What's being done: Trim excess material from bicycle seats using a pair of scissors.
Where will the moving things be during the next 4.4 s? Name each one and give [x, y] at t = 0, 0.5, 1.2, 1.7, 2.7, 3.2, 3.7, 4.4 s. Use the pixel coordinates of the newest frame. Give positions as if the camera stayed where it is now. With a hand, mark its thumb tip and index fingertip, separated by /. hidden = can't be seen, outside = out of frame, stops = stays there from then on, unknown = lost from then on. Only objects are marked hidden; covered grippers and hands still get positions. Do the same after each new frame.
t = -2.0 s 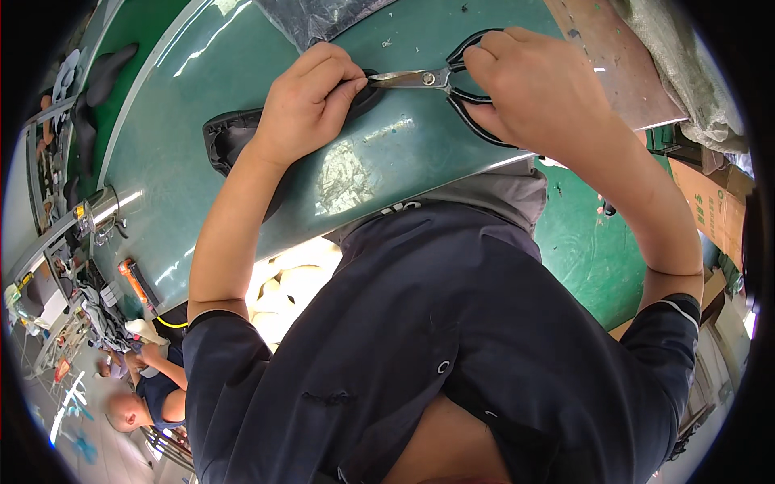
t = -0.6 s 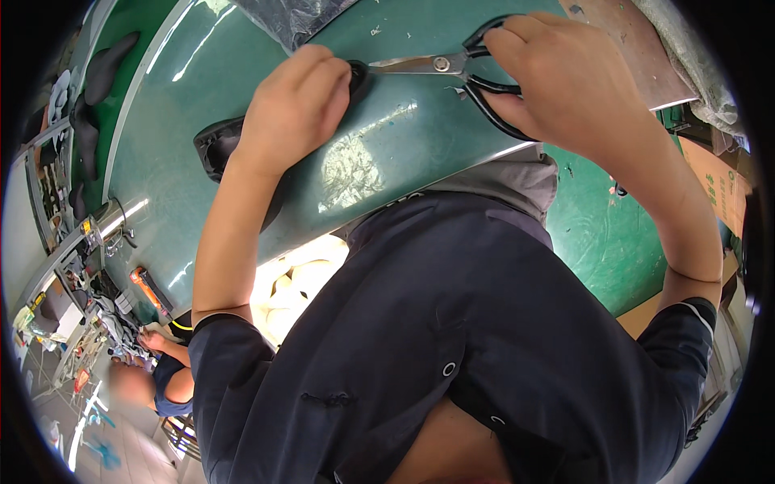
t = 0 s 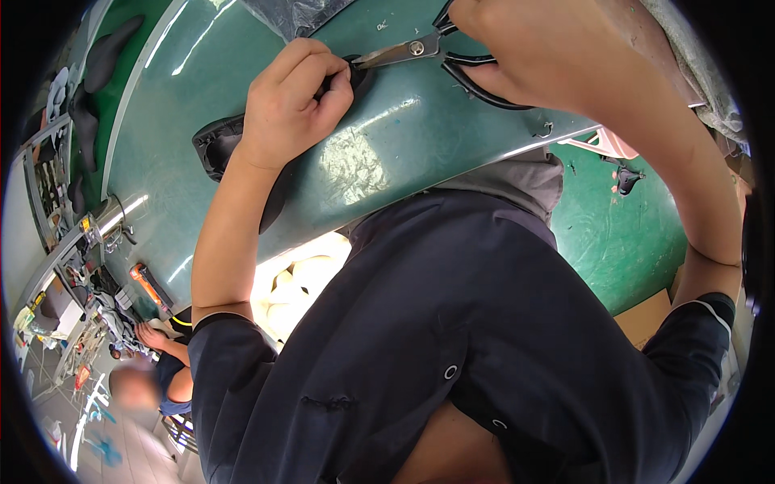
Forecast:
black-handled scissors: [425, 47] [414, 47] [432, 31] [410, 29] [375, 42] outside [590, 4] [591, 10]
black bicycle seat: [264, 133] [261, 135] [254, 133] [250, 137] [254, 143] [252, 144] [246, 137] hidden
left hand: [339, 75]/[339, 72] [339, 73]/[338, 72] [335, 69]/[320, 62] [314, 71]/[311, 70] [312, 75]/[306, 74] [302, 64]/[300, 36] [329, 125]/[316, 58] outside
right hand: [478, 68]/[497, 39] [472, 66]/[487, 37] [485, 47]/[502, 15] [466, 41]/[474, 4] [427, 39]/[425, 11] outside [590, 25]/[599, 16] [593, 31]/[605, 22]

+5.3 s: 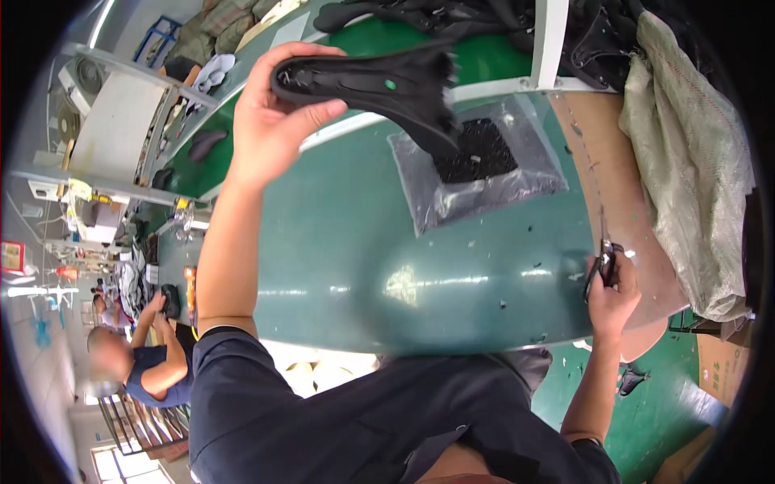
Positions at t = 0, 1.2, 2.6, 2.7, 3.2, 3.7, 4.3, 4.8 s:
black-handled scissors: [605, 249] [514, 312] [514, 314] [515, 316] [519, 318] [510, 321] stops
black bicycle seat: [375, 87] [456, 317] [451, 321] [450, 322] [449, 326] [448, 327] [451, 326] [453, 322]
left hand: [342, 106]/[318, 47] [438, 356]/[452, 272] [437, 353]/[459, 265] [436, 353]/[458, 266] [432, 356]/[457, 272] [431, 355]/[460, 278] [436, 351]/[463, 278] [439, 348]/[465, 275]
right hand: [593, 261]/[609, 255] [524, 320]/[539, 298] [517, 326]/[531, 306] [518, 328]/[532, 308] [525, 325]/[541, 305] [502, 331]/[527, 309] [509, 330]/[526, 314] [504, 323]/[531, 309]

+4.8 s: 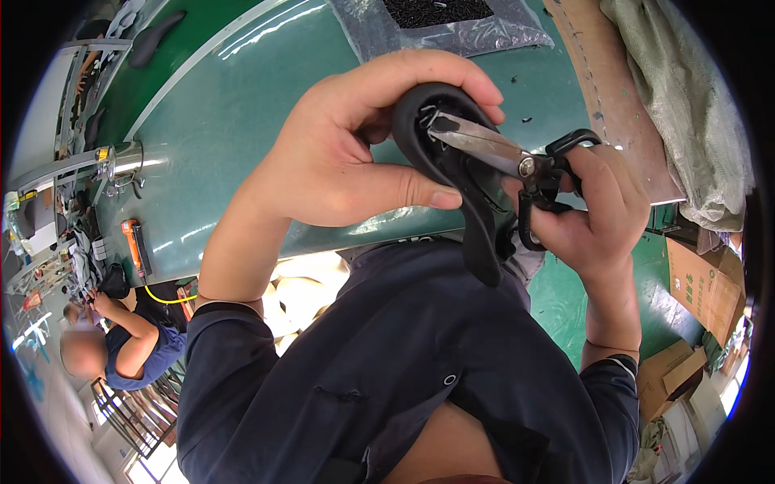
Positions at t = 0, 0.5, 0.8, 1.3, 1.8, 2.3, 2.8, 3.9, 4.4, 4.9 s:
black-handled scissors: [533, 168] [528, 169] [531, 165] [536, 161] [552, 160] [540, 162] [515, 153] [483, 122] [454, 109] [467, 91]
black bicycle seat: [463, 169] [465, 171] [465, 171] [463, 179] [462, 187] [379, 183] [356, 195] [345, 195] stops
right hand: [519, 179]/[561, 154] [504, 192]/[553, 165] [510, 173]/[565, 151] [513, 178]/[564, 143] [538, 167]/[594, 129] [536, 167]/[577, 138] [516, 171]/[544, 150] [512, 137]/[523, 111] [493, 121]/[497, 95] [500, 111]/[520, 90]

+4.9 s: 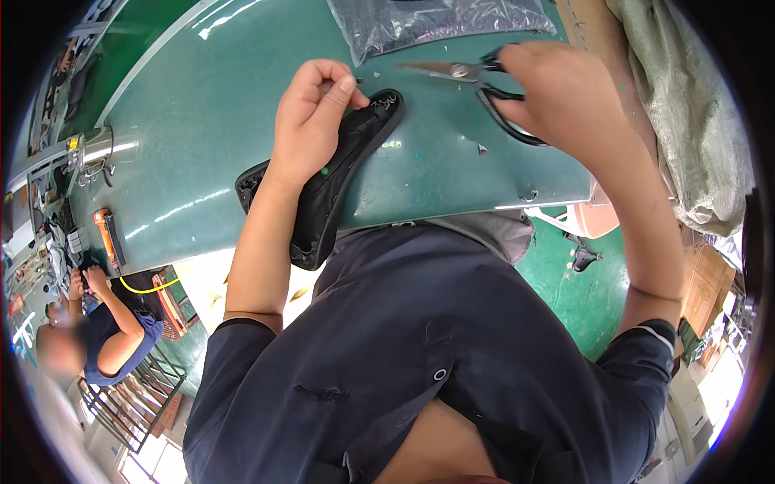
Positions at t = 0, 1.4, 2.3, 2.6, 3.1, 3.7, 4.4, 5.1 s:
black-handled scissors: [466, 73] [589, 133] [592, 132] [578, 113] [539, 156] [502, 159] [478, 150] [465, 136]
black bicycle seat: hidden outside outside [319, 151] [335, 171] [317, 141] [314, 140] [309, 142]
left hand: [354, 83]/[352, 85] outside [233, 20]/[230, 25] [398, 139]/[398, 129] [427, 196]/[439, 168] [405, 141]/[406, 131] [391, 137]/[398, 130] [394, 135]/[400, 130]
right hand: [501, 97]/[525, 77] [578, 138]/[594, 151] [581, 134]/[595, 145] [566, 127]/[588, 126] [528, 181]/[561, 156] [515, 185]/[537, 160] [505, 168]/[524, 146] [505, 150]/[513, 140]

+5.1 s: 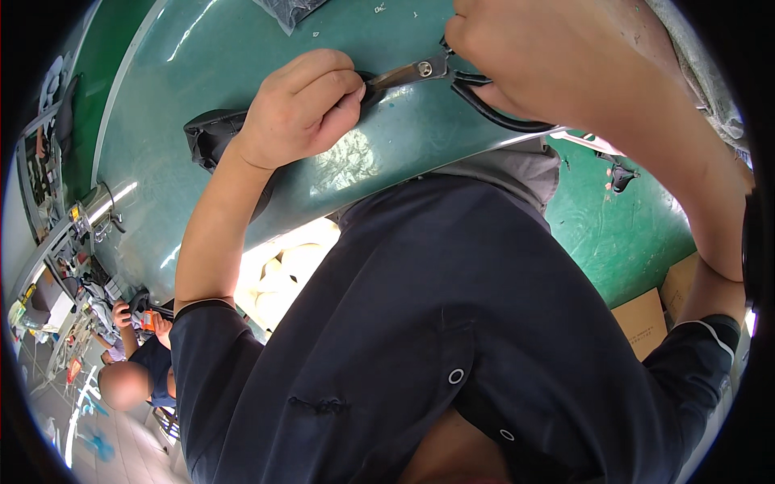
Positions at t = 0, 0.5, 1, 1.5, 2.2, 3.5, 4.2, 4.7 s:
black-handled scissors: [434, 68] [488, 51] [496, 79] [424, 53] [414, 50] [421, 37] [433, 55] [441, 37]
left hand: [354, 93]/[356, 86] [347, 99]/[345, 90] [339, 85]/[338, 75] [329, 78]/[325, 75] [333, 77]/[329, 73] [318, 65]/[314, 64] [339, 68]/[335, 55] [329, 69]/[327, 64]
right hand: [489, 70]/[497, 57] [537, 73]/[551, 45] [529, 101]/[545, 77] [472, 70]/[485, 39] [462, 60]/[472, 31] [455, 38]/[453, 6] [461, 82]/[502, 61] [481, 59]/[492, 24]

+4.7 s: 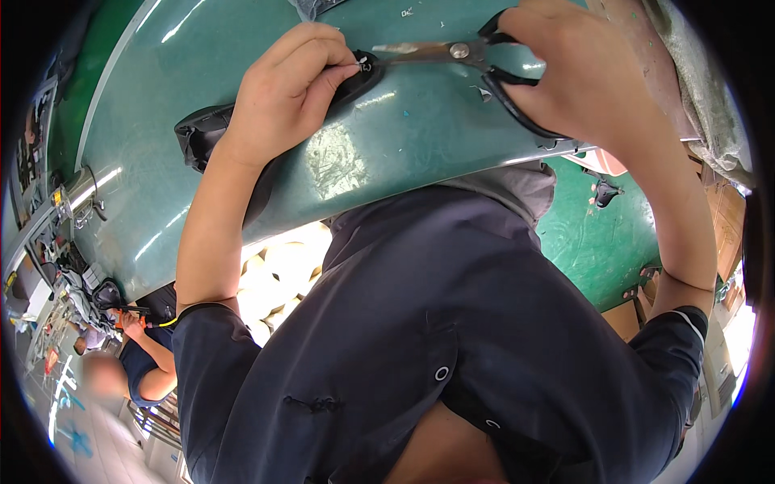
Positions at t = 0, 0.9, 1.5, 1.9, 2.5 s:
black-handled scissors: [467, 52] [427, 51] [407, 39] [410, 48] [606, 15]
left hand: [345, 69]/[344, 64] [333, 67]/[331, 65] [325, 65]/[322, 62] [309, 59]/[304, 53] [476, 148]/[546, 83]
right hand: [504, 81]/[521, 48] [471, 71]/[481, 42] [446, 56]/[451, 22] [458, 61]/[465, 33] [593, 25]/[615, 33]

